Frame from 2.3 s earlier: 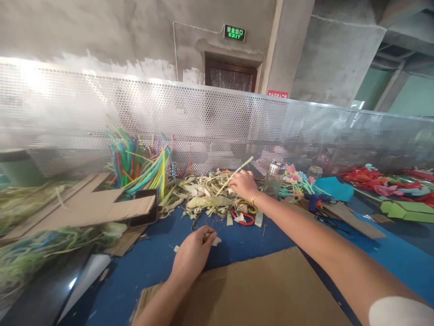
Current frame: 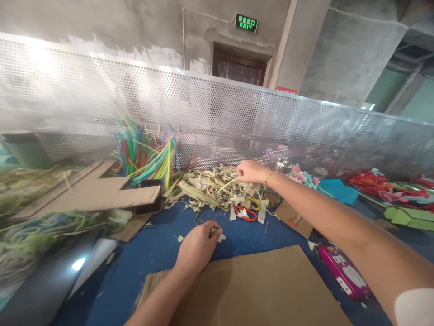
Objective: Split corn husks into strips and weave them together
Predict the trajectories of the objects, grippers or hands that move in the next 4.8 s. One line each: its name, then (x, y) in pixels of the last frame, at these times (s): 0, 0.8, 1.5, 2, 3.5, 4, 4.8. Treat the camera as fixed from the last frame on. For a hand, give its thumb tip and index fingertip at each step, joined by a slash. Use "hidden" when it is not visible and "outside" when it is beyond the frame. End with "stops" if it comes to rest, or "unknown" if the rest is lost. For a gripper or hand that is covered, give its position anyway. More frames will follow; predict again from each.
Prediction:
pale tapered corn husk: hidden hidden hidden hidden (268, 178) (216, 217) (192, 262)
thick yellowish corn husk: (195, 193) (193, 197) (206, 220) stops
long thin husk strip: (234, 180) (243, 177) stops
small pale husk piece: (221, 236) (223, 236) (221, 235) (220, 235) (215, 249) stops
left hand: (218, 231)/(219, 236) (219, 231)/(221, 235) (219, 237)/(224, 234) (220, 232)/(223, 234) (170, 205)/(166, 208) (193, 199)/(194, 196) (195, 203)/(193, 202)
right hand: (235, 180)/(242, 178) (204, 196)/(206, 190) (193, 183)/(197, 184) unknown

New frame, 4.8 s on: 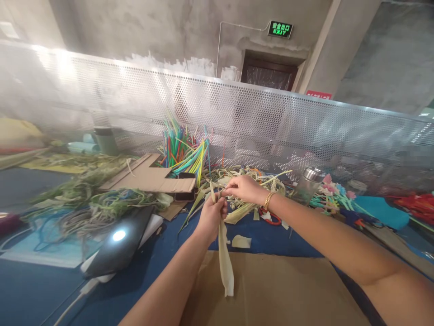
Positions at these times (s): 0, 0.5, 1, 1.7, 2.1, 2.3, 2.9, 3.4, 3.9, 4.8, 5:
pale tapered corn husk: (223, 246) (224, 249) (223, 230) (243, 202) (235, 199) (236, 202) (237, 202) (235, 200) (223, 197) (211, 199) (222, 186)
left hand: (229, 196)/(226, 195) (227, 194)/(226, 202) (204, 185)/(208, 184) unknown
right hand: (226, 192)/(228, 194) (227, 185)/(229, 188) (223, 201)/(228, 207) (246, 207)/(249, 196) (240, 206)/(241, 196) (243, 206)/(240, 198) (238, 212)/(239, 198) (239, 206)/(236, 209) (226, 208)/(219, 206) (224, 196)/(225, 197) (225, 192)/(226, 193)

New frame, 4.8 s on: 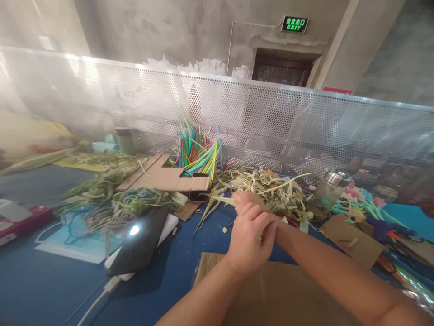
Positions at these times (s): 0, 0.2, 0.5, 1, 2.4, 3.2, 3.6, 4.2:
pale tapered corn husk: (225, 200) (236, 187) (248, 183) (260, 210) (262, 212) (264, 210) (266, 211) (271, 200)
left hand: (274, 223)/(281, 224) (272, 222)/(279, 223) (269, 224)/(271, 226) (265, 220)/(257, 219) (268, 220)/(259, 223) (263, 212)/(262, 218) (254, 200)/(251, 206) (266, 214)/(262, 212)
right hand: (238, 198)/(240, 198) (239, 193)/(240, 195) (254, 189)/(253, 190) (262, 215)/(264, 217) (260, 219)/(262, 222) (267, 213)/(270, 216) (287, 199)/(294, 203) (271, 209)/(273, 210)

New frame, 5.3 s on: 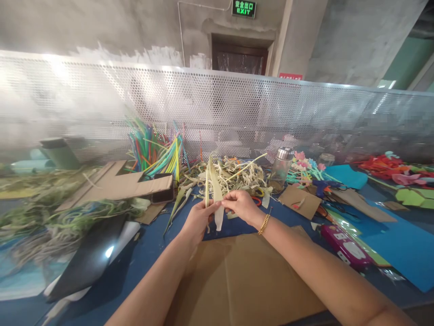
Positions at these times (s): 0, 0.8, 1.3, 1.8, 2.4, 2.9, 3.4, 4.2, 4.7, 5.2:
pale tapered corn husk: (216, 193) (226, 193) (183, 189) (208, 200) (224, 184) (223, 181) (211, 177) (214, 173) (204, 177) (203, 190)
left hand: (223, 202)/(219, 207) (216, 196)/(216, 198) (191, 190)/(192, 187) (214, 200)/(219, 198) (222, 205)/(224, 204) (223, 205)/(225, 205) (213, 201)/(216, 201) (217, 202)/(220, 202) (216, 198)/(217, 201) (225, 206)/(223, 217)
right hand: (221, 203)/(223, 205) (232, 194)/(234, 196) (268, 162)/(268, 167) (203, 188)/(205, 196) (220, 177)/(225, 185) (220, 180)/(225, 186) (209, 196)/(207, 196) (213, 191)/(213, 197) (206, 195)/(206, 201) (217, 210)/(221, 218)

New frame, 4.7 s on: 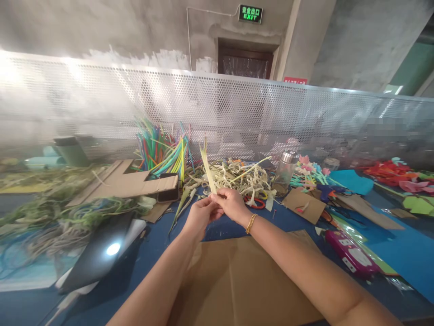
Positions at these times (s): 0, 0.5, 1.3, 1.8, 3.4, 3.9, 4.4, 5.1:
red and yellow scissors: (256, 203) (256, 203) (256, 203) (256, 203) (256, 229) (243, 221) (248, 223) (284, 219)
pale tapered corn husk: (210, 177) (209, 191) (217, 214) (201, 208) (194, 209) (193, 213) (193, 212) (187, 190)
left hand: (221, 199)/(222, 202) (230, 207)/(228, 218) (238, 214)/(229, 228) (220, 196)/(215, 211) (205, 191)/(209, 204) (211, 193)/(213, 206) (216, 193)/(217, 208) (205, 190)/(206, 193)
right hand: (211, 196)/(211, 201) (222, 211)/(226, 218) (239, 220)/(244, 233) (266, 201)/(265, 203) (245, 231)/(245, 222) (233, 221)/(234, 217) (235, 228)/(238, 222) (286, 220)/(286, 216)

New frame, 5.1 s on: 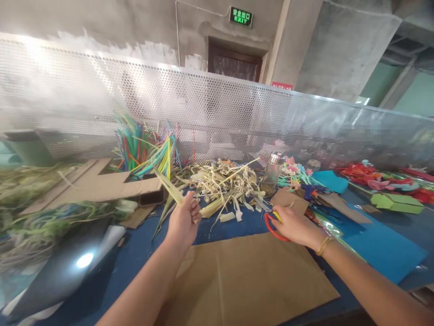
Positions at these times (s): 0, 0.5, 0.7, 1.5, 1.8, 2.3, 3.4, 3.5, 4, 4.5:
red and yellow scissors: (273, 218) (263, 226) (263, 219) stops
pale tapered corn husk: (174, 192) (167, 197) (166, 193) (174, 196) (172, 198) (150, 195) (160, 189) (170, 190) (159, 196) (162, 199)
thick yellowish corn husk: (213, 206) (213, 206) (213, 206) (213, 206) (213, 206) (213, 206) (220, 159) (219, 159) (225, 193) (211, 206)
flat pale green corn husk: hidden hidden (198, 176) (200, 144) (188, 190) (196, 192) hidden hidden hidden hidden
left hand: (194, 191)/(194, 194) (179, 193)/(184, 199) (175, 193)/(185, 202) (190, 191)/(192, 195) (193, 192)/(189, 198) (168, 187)/(174, 193) (183, 186)/(186, 188) (190, 188)/(194, 191) (168, 196)/(178, 196) (172, 196)/(180, 195)
right hand: (274, 219)/(274, 216) (242, 201)/(246, 206) (202, 181)/(205, 184) (217, 137)/(215, 131) (206, 193)/(210, 192) (214, 199)/(216, 204) (223, 158)/(222, 156) (226, 156)/(226, 154) (233, 196)/(225, 200) (195, 173)/(199, 173)

